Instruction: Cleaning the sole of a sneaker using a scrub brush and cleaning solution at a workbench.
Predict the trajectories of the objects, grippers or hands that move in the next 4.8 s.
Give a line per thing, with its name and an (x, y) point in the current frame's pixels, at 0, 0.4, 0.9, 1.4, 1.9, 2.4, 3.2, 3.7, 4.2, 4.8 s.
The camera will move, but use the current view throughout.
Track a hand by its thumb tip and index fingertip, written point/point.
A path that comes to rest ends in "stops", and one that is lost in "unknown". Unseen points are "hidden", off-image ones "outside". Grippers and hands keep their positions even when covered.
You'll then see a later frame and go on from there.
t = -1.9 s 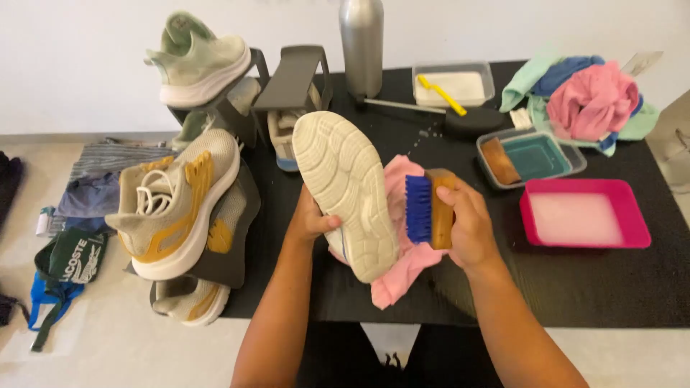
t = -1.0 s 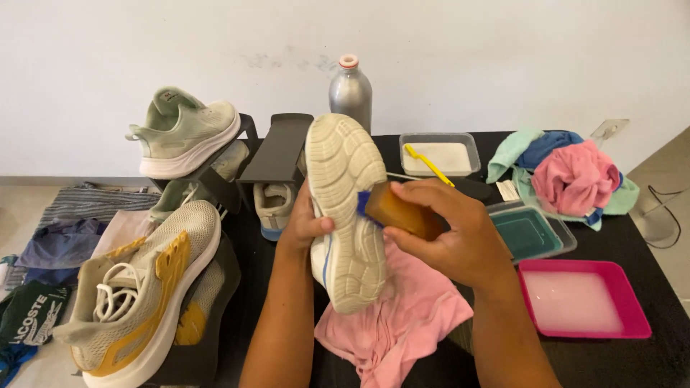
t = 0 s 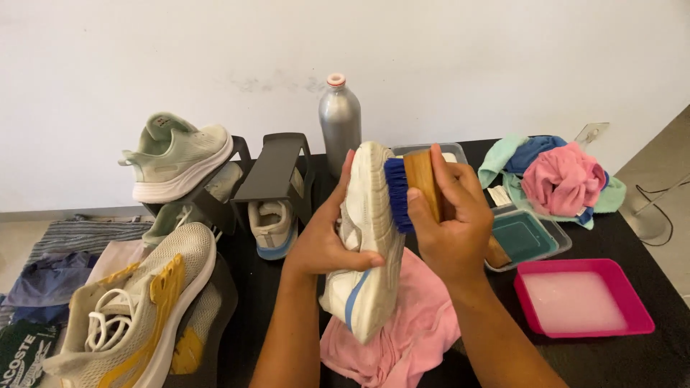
white sneaker with blue stripe: (368, 241) (354, 233) (339, 232) (338, 221) (349, 211) (310, 197) (268, 194) (310, 199) (372, 217) (360, 208)
wooden scrub brush with blue bristles: (415, 191) (389, 195) (381, 200) (379, 209) (388, 203) (370, 224) (392, 226) (406, 225) (425, 210) (411, 209)
left hand: (390, 266)/(353, 153) (376, 250)/(338, 141) (355, 255)/(314, 145) (355, 231)/(299, 131) (364, 206)/(301, 130) (333, 197)/(241, 134) (266, 211)/(192, 173) (299, 221)/(254, 156) (369, 248)/(342, 162) (374, 224)/(307, 145)
right hand: (415, 191)/(436, 149) (385, 201)/(408, 157) (379, 205)/(400, 162) (378, 211)/(393, 165) (387, 203)/(399, 159) (373, 225)/(384, 177) (391, 225)/(402, 175) (404, 221)/(417, 180) (424, 209)/(450, 162) (403, 206)/(408, 180)

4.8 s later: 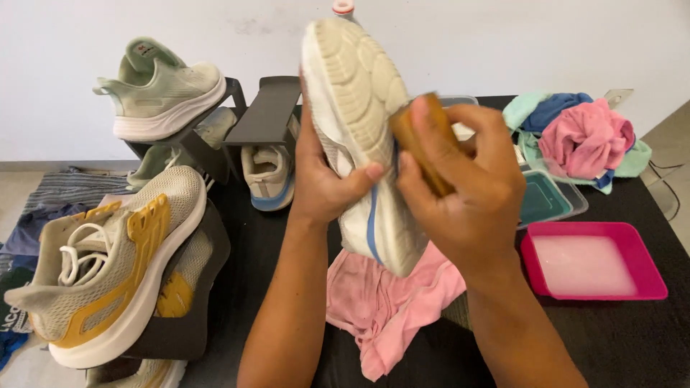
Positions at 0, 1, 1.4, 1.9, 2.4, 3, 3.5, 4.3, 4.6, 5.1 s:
white sneaker with blue stripe: (363, 148) (379, 166) (398, 198) (372, 188) (335, 192) (379, 169) (398, 176) (373, 167) stops
wooden scrub brush with blue bristles: (423, 145) (443, 134) (468, 138) (431, 134) (375, 154) (413, 181) (427, 191) (411, 170) (419, 167) (419, 174)
left hand: (379, 165)/(305, 72) (379, 186)/(352, 84) (402, 218)/(396, 82) (393, 195)/(358, 77) (305, 166)/(327, 121) (358, 109)/(386, 106) (377, 105)/(421, 120) (348, 99)/(388, 115) (339, 100)/(380, 115) (351, 99)/(389, 115)
right hand: (412, 145)/(423, 105) (439, 135)/(477, 77) (468, 140)/(512, 79) (435, 127)/(462, 72) (365, 177)/(393, 107) (403, 199)/(435, 158) (405, 206)/(445, 176) (391, 184)/(428, 168) (395, 176)/(434, 165) (399, 186)/(433, 172)

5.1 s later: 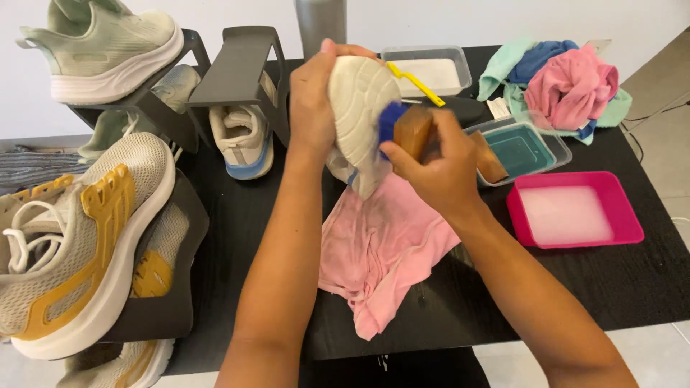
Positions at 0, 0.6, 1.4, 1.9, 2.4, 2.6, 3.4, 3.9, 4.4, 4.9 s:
white sneaker with blue stripe: (360, 124) (369, 123) (371, 127) (373, 126) (348, 120) (344, 120) (346, 120) (306, 76) (302, 76) (316, 78)
wooden scrub brush with blue bristles: (406, 130) (397, 127) (422, 139) (401, 153) (371, 198) (394, 167) (399, 161) (408, 151) (418, 150) (426, 155)
left hand: (330, 43)/(374, 63) (344, 44)/(388, 68) (337, 46)/(383, 68) (342, 47)/(388, 68) (294, 44)/(338, 55) (287, 47)/(328, 56) (362, 167)/(353, 86) (325, 94)/(281, 24) (304, 80)/(257, 16) (341, 104)/(278, 28)
right hand: (386, 145)/(421, 128) (372, 143)/(415, 127) (406, 151)/(433, 116) (422, 164)/(414, 136) (387, 198)/(362, 196) (407, 176)/(387, 165) (395, 197)/(395, 146) (394, 191)/(432, 123) (404, 184)/(444, 127) (411, 176)/(446, 118)

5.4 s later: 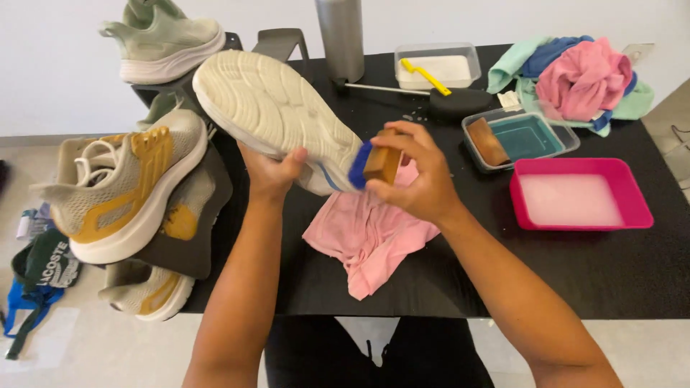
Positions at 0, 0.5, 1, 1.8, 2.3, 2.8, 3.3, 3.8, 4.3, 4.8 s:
white sneaker with blue stripe: (280, 121) (293, 136) (315, 161) (324, 208) (321, 219) (328, 230) (315, 226) (319, 224) (310, 228) (313, 228)
wooden scrub brush with blue bristles: (375, 164) (371, 165) (367, 171) (373, 158) (359, 182) (385, 153) (362, 180) (387, 151) (370, 178) (367, 175)
left hand: (326, 158)/(278, 101) (317, 174)/(284, 115) (334, 193)/(318, 129) (336, 190)/(349, 150) (339, 176)/(356, 158) (355, 185)/(371, 176) (351, 171)/(370, 170) (340, 170)/(362, 181) (333, 166)/(361, 183) (341, 168)/(361, 186)
right hand: (366, 189)/(374, 140) (363, 193)/(381, 131) (356, 207)/(371, 153) (363, 198)/(374, 139) (349, 227)/(353, 167) (375, 181)/(385, 137) (346, 227)/(352, 167) (379, 177)/(387, 130) (360, 229)/(361, 162) (350, 215)/(357, 155)

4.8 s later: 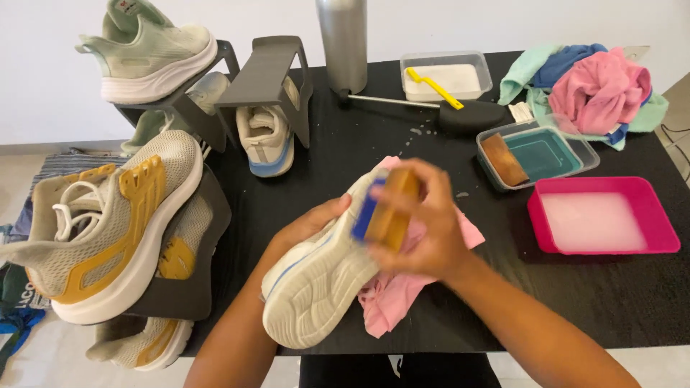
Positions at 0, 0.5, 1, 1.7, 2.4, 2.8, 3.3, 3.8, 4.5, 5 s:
white sneaker with blue stripe: (323, 264) (331, 261) (323, 256) (318, 267) (332, 286) (325, 280) (327, 276) (319, 264) (323, 230) (332, 218)
wooden scrub brush with blue bristles: (386, 210) (412, 177) (396, 199) (411, 184) (415, 205) (404, 212) (403, 198) (406, 184) (375, 236) (378, 232)
left hand: (353, 196)/(374, 215) (357, 192)/(379, 211) (342, 187)/(371, 212) (328, 211)/(354, 204) (361, 245)/(392, 220) (356, 238)/(386, 210) (349, 231)/(378, 210) (339, 202)/(363, 217) (307, 176)/(341, 180) (310, 167)/(332, 160)
right hand: (367, 254)/(374, 188) (404, 198)/(414, 151) (384, 246)/(390, 179) (407, 222)/(405, 160) (408, 260)/(406, 174) (393, 267)/(397, 177) (391, 231)/(403, 159) (396, 215)/(407, 150) (355, 283)/(359, 209) (369, 274)/(366, 207)

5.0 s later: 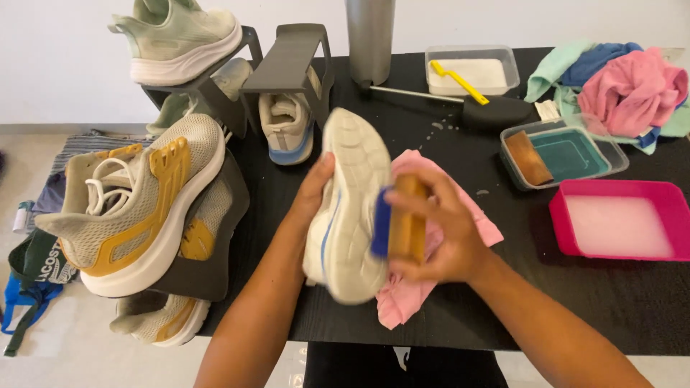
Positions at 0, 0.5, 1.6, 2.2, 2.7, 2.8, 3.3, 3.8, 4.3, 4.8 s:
white sneaker with blue stripe: (349, 208) (353, 209) (354, 215) (355, 221) (367, 229) (367, 223) (359, 223) (356, 243) (345, 245) (347, 241)
wooden scrub brush with blue bristles: (400, 223) (397, 221) (393, 233) (390, 225) (413, 203) (415, 203) (400, 225) (398, 234) (390, 232) (399, 218)
left hand: (331, 156)/(352, 151) (346, 158)/(356, 141) (371, 163)/(371, 140) (374, 167)/(378, 149) (392, 171)/(394, 154) (386, 166)/(390, 149) (378, 167)/(388, 148) (405, 183)/(419, 177) (392, 190)/(410, 166) (373, 184)/(395, 155)
right hand: (388, 265)/(390, 198) (388, 263)/(390, 201) (373, 289)/(377, 214) (368, 265)/(377, 210) (384, 236)/(403, 192) (384, 238)/(405, 193) (375, 273)/(386, 216) (369, 280)/(385, 217) (362, 279)/(376, 220) (370, 260)/(390, 205)

